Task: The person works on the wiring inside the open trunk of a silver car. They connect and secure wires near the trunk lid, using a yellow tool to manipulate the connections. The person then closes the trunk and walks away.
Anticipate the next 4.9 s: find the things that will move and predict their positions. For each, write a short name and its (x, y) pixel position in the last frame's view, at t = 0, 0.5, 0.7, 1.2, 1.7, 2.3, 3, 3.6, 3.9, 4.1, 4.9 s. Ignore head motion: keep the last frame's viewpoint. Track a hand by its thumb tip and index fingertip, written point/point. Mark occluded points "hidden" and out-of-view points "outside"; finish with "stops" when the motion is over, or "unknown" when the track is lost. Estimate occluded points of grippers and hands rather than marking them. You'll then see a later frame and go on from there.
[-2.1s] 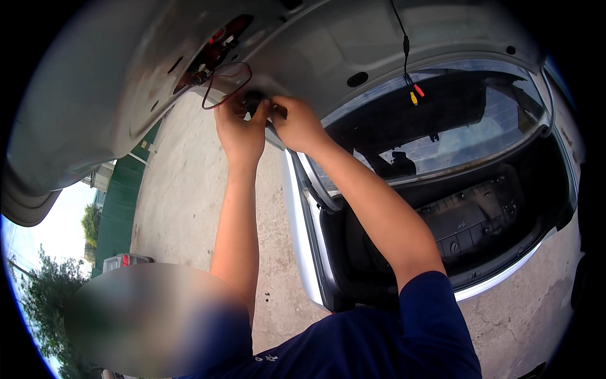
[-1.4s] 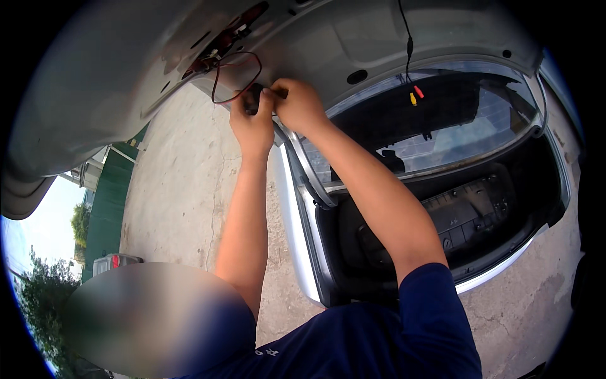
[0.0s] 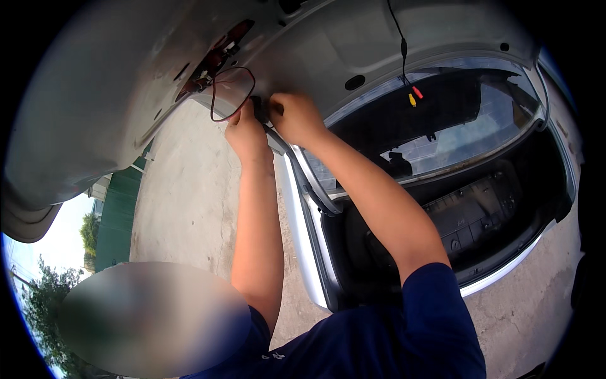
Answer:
red and black wire: (232, 92) (232, 92) (232, 92) (226, 64) (224, 83) (231, 78) (239, 71) (242, 76) stops
left hand: (251, 102)/(255, 99) (248, 100)/(256, 100) (243, 101)/(248, 97) (247, 103)/(254, 104) (248, 106)/(257, 113) (259, 106)/(262, 109) (259, 108)/(252, 99) (257, 108)/(258, 100) (257, 112)/(259, 105) (256, 114)/(257, 110) (258, 114)/(249, 112)
right hand: (273, 110)/(273, 110) (265, 105)/(269, 98) (223, 102)/(233, 87) (214, 82)/(218, 83) (232, 90)/(232, 79) (239, 76)/(246, 70) (270, 88)/(259, 75) (288, 123)/(263, 94) (284, 119)/(262, 93) (283, 122)/(263, 97) (288, 120)/(263, 97)

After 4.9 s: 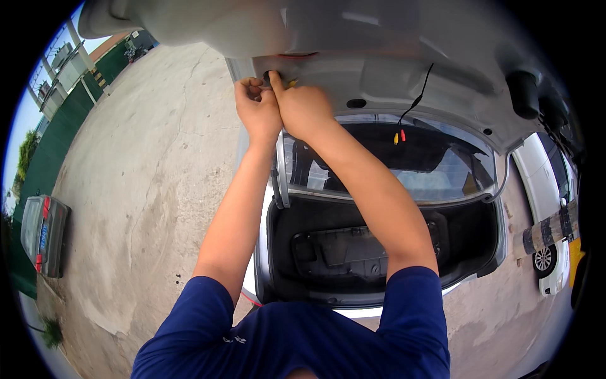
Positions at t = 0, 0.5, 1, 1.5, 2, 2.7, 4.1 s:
red and black wire: (297, 55) hidden hidden hidden (287, 44) (317, 86) (292, 78)
right hand: (290, 107)/(279, 76) (284, 103)/(275, 75) (278, 95)/(276, 83) (267, 82)/(273, 79) (269, 86)/(270, 76) (281, 107)/(277, 89) (296, 100)/(291, 84)

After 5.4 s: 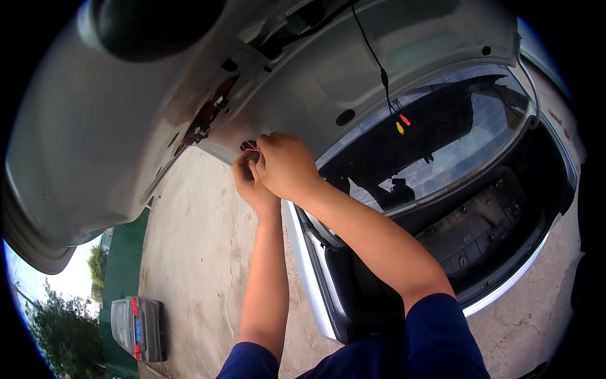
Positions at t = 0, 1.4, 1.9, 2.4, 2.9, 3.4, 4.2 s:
red and black wire: (250, 147) (257, 152) (261, 149) (271, 143) (275, 138) (280, 127) (279, 138)
black rubber grommet on corrugated conduit: (252, 155) (258, 159) (258, 156) (266, 149) (267, 148) (275, 142) (259, 139)
left hand: (258, 157)/(252, 152) (250, 156)/(252, 144) (254, 151)/(253, 139) (260, 154)/(257, 138) (261, 156)/(256, 138) (266, 150)/(264, 132) (258, 140)/(270, 146)
right hand: (259, 159)/(266, 154) (286, 103)/(280, 63) (294, 79)/(297, 73) (320, 56)/(323, 45) (304, 52)/(311, 53) (295, 44)/(298, 49) (285, 56)/(289, 61)

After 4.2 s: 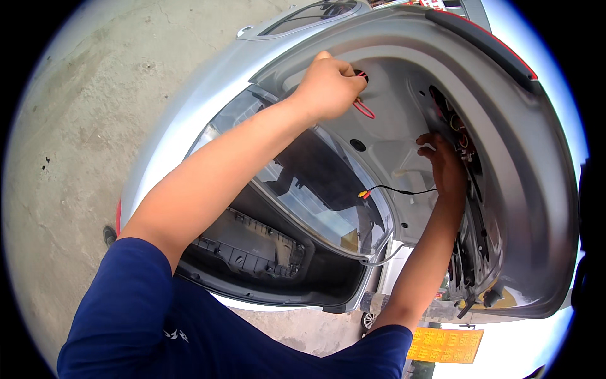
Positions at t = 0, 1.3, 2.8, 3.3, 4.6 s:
red and black wire: (364, 107) (338, 51) (374, 95) (375, 102) (376, 108)
black rubber grommet on corrugated conduit: (360, 81) (352, 87) (356, 110) (348, 103) hidden
left hand: (361, 82)/(349, 90) (362, 80)/(342, 63) (358, 122)/(355, 114) (358, 119)/(351, 125) (379, 80)/(387, 75)
right hand: (441, 136)/(431, 128) (455, 144)/(436, 149) (472, 159)/(460, 146) (465, 150)/(452, 146) (463, 142)/(453, 121)

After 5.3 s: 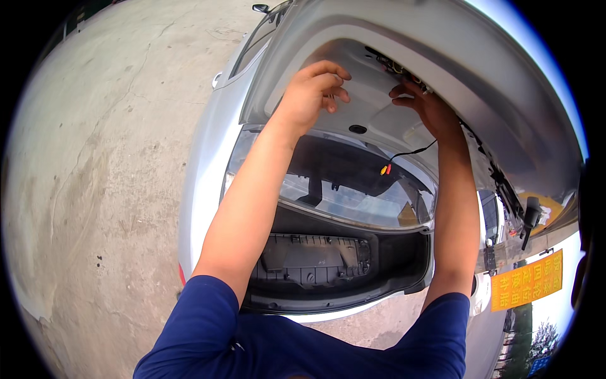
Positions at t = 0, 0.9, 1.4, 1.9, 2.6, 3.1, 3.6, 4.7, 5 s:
red and black wire: (334, 104) (334, 97) (346, 102) (336, 106) (345, 98) (335, 100) (341, 100) (334, 93) (332, 94)
left hand: (337, 80)/(345, 76) (317, 67)/(328, 55) (319, 71)/(337, 60) (322, 70)/(342, 69) (323, 71)/(341, 65) (321, 65)/(340, 70) (331, 69)/(344, 74) (326, 64)/(340, 72) (334, 70)/(335, 80)
right hand: (411, 80)/(403, 71) (411, 80)/(402, 71) (422, 82)/(405, 71) (418, 77)/(405, 74) (424, 65)/(411, 62) (424, 65)/(412, 62) (423, 62)/(412, 59) (418, 61)/(408, 57) (418, 61)/(408, 57)

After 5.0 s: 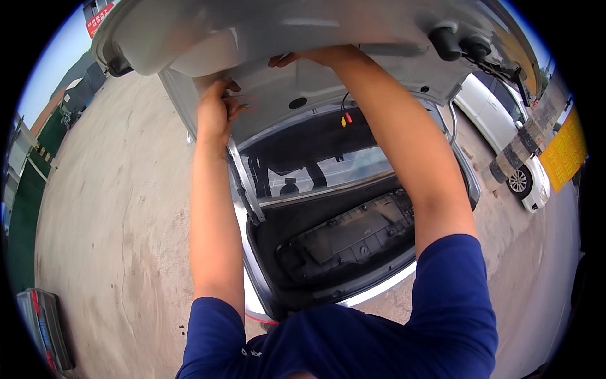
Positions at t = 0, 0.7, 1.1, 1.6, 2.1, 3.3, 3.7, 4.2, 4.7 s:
left hand: (225, 81)/(235, 87) (233, 90)/(231, 88) (225, 102)/(217, 97) (229, 94)/(233, 78) (230, 93)/(228, 87) (203, 94)/(205, 79) (204, 94)/(207, 84) (205, 95)/(207, 88) (201, 97)/(204, 89)
right hand: (271, 18)/(266, 21) (275, 21)/(269, 23) (274, 25)/(269, 27) (280, 25)/(274, 27) (279, 24)/(274, 25) (285, 39)/(292, 32) (232, 61)/(234, 53) (228, 64)/(234, 49) (215, 58)/(222, 55)

